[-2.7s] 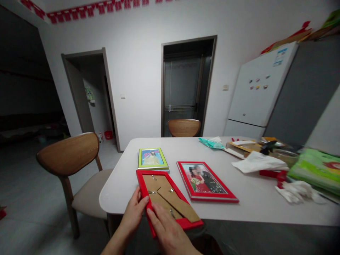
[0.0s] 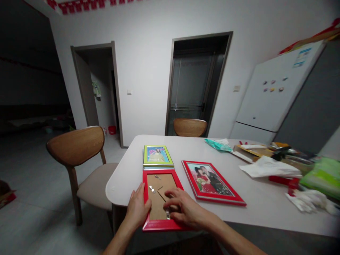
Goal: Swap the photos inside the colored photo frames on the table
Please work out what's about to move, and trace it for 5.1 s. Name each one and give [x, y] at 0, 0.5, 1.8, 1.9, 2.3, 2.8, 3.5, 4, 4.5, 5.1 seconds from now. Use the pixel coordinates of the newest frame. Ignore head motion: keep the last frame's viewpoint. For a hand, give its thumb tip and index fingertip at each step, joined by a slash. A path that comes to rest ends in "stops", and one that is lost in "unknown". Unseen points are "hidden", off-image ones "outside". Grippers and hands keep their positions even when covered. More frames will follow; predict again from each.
red frame for purple wedding photo: [165, 198] [166, 199] [174, 201] [173, 199] [172, 198] [176, 193] [174, 198] stops
brown backing board of red frame: [164, 196] [165, 196] [156, 188] [144, 186] [134, 195] [130, 195] stops
purple wedding photo with cream back: hidden hidden hidden [171, 196] [171, 196] [173, 190] [145, 193] [148, 196] [149, 195] [157, 184]
left hand: [148, 199]/[145, 183] [149, 199]/[146, 184] [139, 183]/[139, 178] [129, 183]/[129, 179] [121, 192]/[118, 184] [161, 203]/[155, 184] [132, 202]/[127, 187] [140, 211]/[137, 194] [153, 219]/[154, 198] [150, 185]/[148, 174]
right hand: [172, 214]/[165, 209] [171, 210]/[167, 197] [165, 188]/[163, 178] [171, 186]/[170, 177] [185, 190]/[181, 185] [186, 179]/[183, 167] [186, 186]/[182, 183] [179, 192]/[175, 186] [166, 192]/[164, 179] [163, 181]/[162, 175]

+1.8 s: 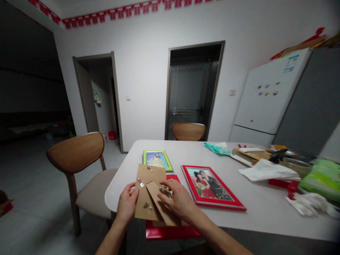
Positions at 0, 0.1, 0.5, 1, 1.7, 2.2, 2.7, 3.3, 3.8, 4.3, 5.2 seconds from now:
red frame for purple wedding photo: [173, 207] [171, 205] [171, 204] [175, 199] [173, 204] stops
brown backing board of red frame: [152, 193] [142, 192] [132, 201] [127, 201] [127, 201] [127, 201] [127, 201] [127, 201] [127, 201] [127, 201] [130, 199]
purple wedding photo with cream back: hidden [170, 202] [170, 202] [172, 195] [143, 200] [146, 202] [147, 201] [153, 190] [176, 199] [171, 200] [167, 193]
left hand: [138, 189]/[138, 185] [127, 189]/[128, 186] [120, 199]/[117, 190] [159, 210]/[154, 190] [130, 209]/[126, 194] [139, 218]/[136, 201] [152, 226]/[153, 204] [148, 191]/[146, 180] [159, 215]/[155, 197] [171, 244]/[167, 210] [120, 222]/[121, 203]
right hand: [163, 193]/[161, 183] [169, 191]/[168, 183] [184, 195]/[180, 191] [184, 184]/[181, 172] [185, 191]/[181, 188] [178, 198]/[174, 192] [165, 198]/[162, 185] [161, 186]/[160, 180] [184, 189]/[175, 181] [177, 188]/[175, 186] [132, 221]/[134, 206]

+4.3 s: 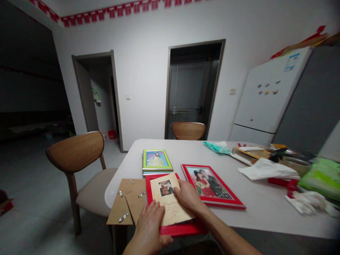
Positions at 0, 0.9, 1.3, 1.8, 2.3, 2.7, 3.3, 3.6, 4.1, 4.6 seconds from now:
brown backing board of red frame: [129, 200] [130, 198] [152, 199] [167, 201] [166, 201] [168, 202] [168, 200] [166, 200] stops
purple wedding photo with cream back: [171, 199] [167, 192] [167, 192] hidden hidden hidden hidden hidden hidden hidden
left hand: [170, 243]/[166, 209] [120, 221]/[121, 202] [155, 225]/[152, 202] [169, 237]/[162, 207] [166, 241]/[160, 211] [166, 241]/[158, 207] [166, 238]/[159, 207] [164, 240]/[159, 208] [164, 242]/[161, 221] [164, 244]/[160, 221]
right hand: [177, 188]/[175, 185] [132, 220]/[134, 205] [172, 211]/[165, 200] [179, 214]/[172, 204] [177, 195]/[174, 196] [181, 196]/[178, 200] [174, 224]/[169, 229] [169, 210]/[163, 212] [155, 198]/[154, 202] [160, 182]/[161, 183]

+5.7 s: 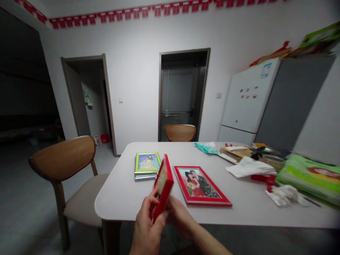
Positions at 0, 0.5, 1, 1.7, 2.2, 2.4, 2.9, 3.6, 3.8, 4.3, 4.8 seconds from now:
red frame for purple wedding photo: [164, 188] [195, 178] [199, 183] [203, 184] stops
purple wedding photo with cream back: [161, 184] [194, 176] [199, 180] [202, 183] stops
lime green photo frame: [147, 163] [147, 163] [147, 163] [152, 162] [157, 165] [158, 164] [161, 166] [158, 210] [156, 207] [156, 203] [156, 204]
brown backing board of green frame: hidden hidden hidden hidden hidden hidden [163, 173] [157, 208] [155, 205] stops
blue photo of woman in yellow gown: [147, 162] [147, 162] [147, 162] [152, 162] [156, 165] [157, 163] hidden hidden hidden hidden hidden
left hand: [164, 214]/[164, 205] [186, 194]/[182, 185] [188, 205]/[183, 191] [154, 186]/[150, 177] [156, 186]/[156, 177] [154, 185]/[155, 176] [158, 177]/[158, 168] [141, 239]/[131, 218] [139, 240]/[133, 217] [142, 230]/[134, 202] [142, 218]/[135, 198]
right hand: [167, 192]/[161, 191] [204, 174]/[201, 168] [208, 176]/[205, 172] [154, 176]/[153, 170] [157, 183]/[160, 175] [162, 177]/[162, 175] [169, 180]/[169, 163] [179, 252]/[162, 234] [175, 243]/[160, 230] [168, 202]/[161, 196] [167, 191]/[166, 196]

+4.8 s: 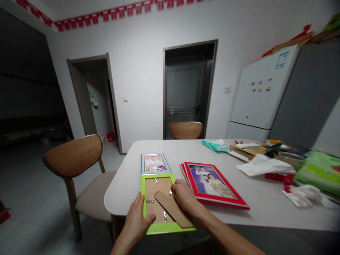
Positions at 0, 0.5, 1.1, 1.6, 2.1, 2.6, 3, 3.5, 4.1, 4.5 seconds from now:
lime green photo frame: [164, 202] [164, 200] [164, 201] [163, 201] [164, 201] [165, 201] [169, 209] [166, 202] [172, 193] [167, 193]
brown backing board of green frame: [163, 200] [163, 198] [161, 199] [162, 199] [163, 200] [163, 200] [158, 192] [128, 196] [121, 203] [121, 203]
blue photo of woman in yellow gown: hidden hidden hidden hidden hidden hidden [172, 176] [172, 176] [167, 190] [153, 174]
left hand: [151, 215]/[143, 195] [149, 209]/[145, 194] [148, 210]/[144, 194] [148, 210]/[144, 194] [148, 209]/[145, 195] [148, 209]/[144, 194] [148, 192]/[148, 188] [118, 195]/[118, 194] [160, 207]/[154, 187] [149, 193]/[147, 178]
right hand: [175, 189]/[174, 193] [150, 197]/[151, 200] [165, 219]/[161, 217] [159, 182]/[159, 185] [158, 181]/[155, 181] [168, 210]/[165, 201] [163, 196]/[160, 189] [179, 195]/[176, 185] [178, 178]/[178, 166] [175, 179]/[174, 166]

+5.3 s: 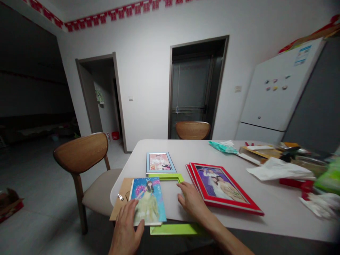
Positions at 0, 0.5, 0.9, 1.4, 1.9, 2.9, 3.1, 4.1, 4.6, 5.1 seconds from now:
brown backing board of green frame: [125, 198] [125, 198] [125, 198] [125, 198] [125, 198] [125, 198] [125, 198] [145, 194] [170, 198] [169, 197]
blue photo of woman in yellow gown: [147, 200] [143, 195] [140, 191] [145, 187] [169, 189] [171, 198] [170, 199] [171, 188] hidden hidden
left hand: [139, 219]/[138, 202] [142, 217]/[151, 197] [141, 205]/[149, 188] [136, 182]/[137, 177] [158, 191]/[155, 184] [165, 239]/[164, 208] [168, 238]/[167, 215] [141, 215]/[140, 197] [167, 224]/[166, 208] [163, 231]/[163, 210]
right hand: [181, 195]/[177, 186] [159, 193]/[154, 182] [151, 188]/[147, 178] [164, 183]/[162, 180] [180, 188]/[175, 179] [178, 188]/[172, 184] [178, 190]/[179, 188] [160, 208]/[154, 198] [180, 211]/[173, 202] [177, 218]/[169, 213]

